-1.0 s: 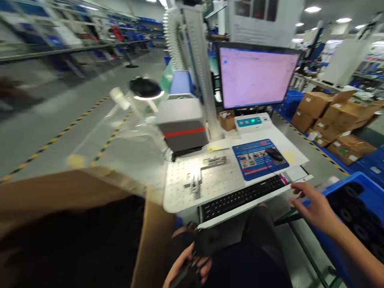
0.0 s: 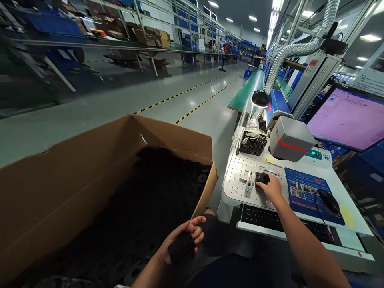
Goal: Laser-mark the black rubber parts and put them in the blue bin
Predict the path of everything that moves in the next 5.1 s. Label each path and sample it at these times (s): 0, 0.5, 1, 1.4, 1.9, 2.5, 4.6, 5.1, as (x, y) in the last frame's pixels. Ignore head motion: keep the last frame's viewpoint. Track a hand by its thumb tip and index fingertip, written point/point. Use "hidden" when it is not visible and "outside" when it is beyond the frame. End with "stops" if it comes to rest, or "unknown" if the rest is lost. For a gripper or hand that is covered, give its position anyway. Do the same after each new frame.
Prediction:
black rubber part: (262, 178) (262, 177) (262, 178) (262, 178) (264, 177) (264, 177) outside outside
right hand: (259, 182)/(265, 174) (258, 179)/(267, 170) (260, 182)/(266, 177) (261, 184)/(268, 177) (279, 225)/(276, 217) (277, 230)/(273, 221) outside outside

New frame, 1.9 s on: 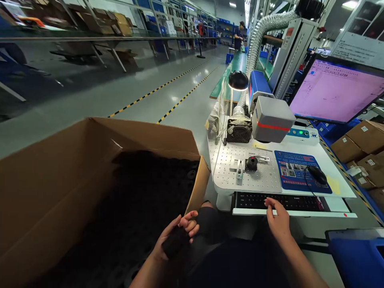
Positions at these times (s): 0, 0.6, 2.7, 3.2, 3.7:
black rubber part: (252, 163) (252, 163) outside outside hidden
black rubber part: (175, 242) (177, 242) hidden hidden (236, 225)
right hand: (270, 205)/(267, 198) (269, 211)/(265, 203) (383, 252)/outside (383, 248)/outside (293, 229)/(295, 212)

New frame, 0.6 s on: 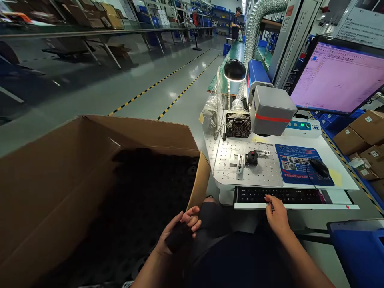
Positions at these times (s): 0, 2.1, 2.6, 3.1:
black rubber part: (252, 158) outside outside hidden
black rubber part: (178, 237) hidden hidden (237, 220)
right hand: (270, 204)/(265, 197) (383, 242)/outside (383, 238)/outside (295, 223)/(296, 206)

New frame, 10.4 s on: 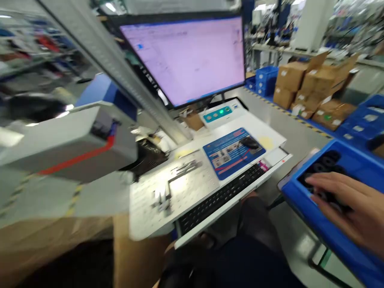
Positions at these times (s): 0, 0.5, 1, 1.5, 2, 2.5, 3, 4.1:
black rubber part: hidden outside outside outside (164, 208) (170, 196) (171, 190) (170, 188)

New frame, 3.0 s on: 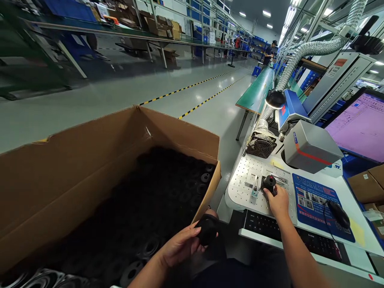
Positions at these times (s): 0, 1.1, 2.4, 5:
right hand: (266, 188)/(272, 186) (281, 201)/(282, 198) (282, 240)/(279, 231) unknown

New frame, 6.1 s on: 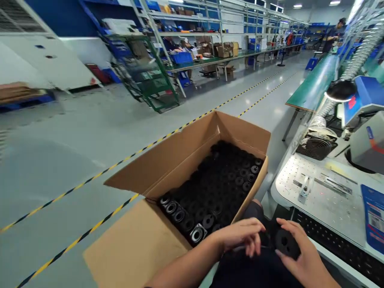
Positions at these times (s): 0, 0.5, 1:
black rubber part: (286, 242) (328, 187) (322, 183)
left hand: (258, 225)/(259, 233) (194, 200)/(187, 198) (193, 204)/(188, 199)
right hand: (280, 247)/(280, 227) (320, 188)/(332, 186) (313, 184)/(325, 182)

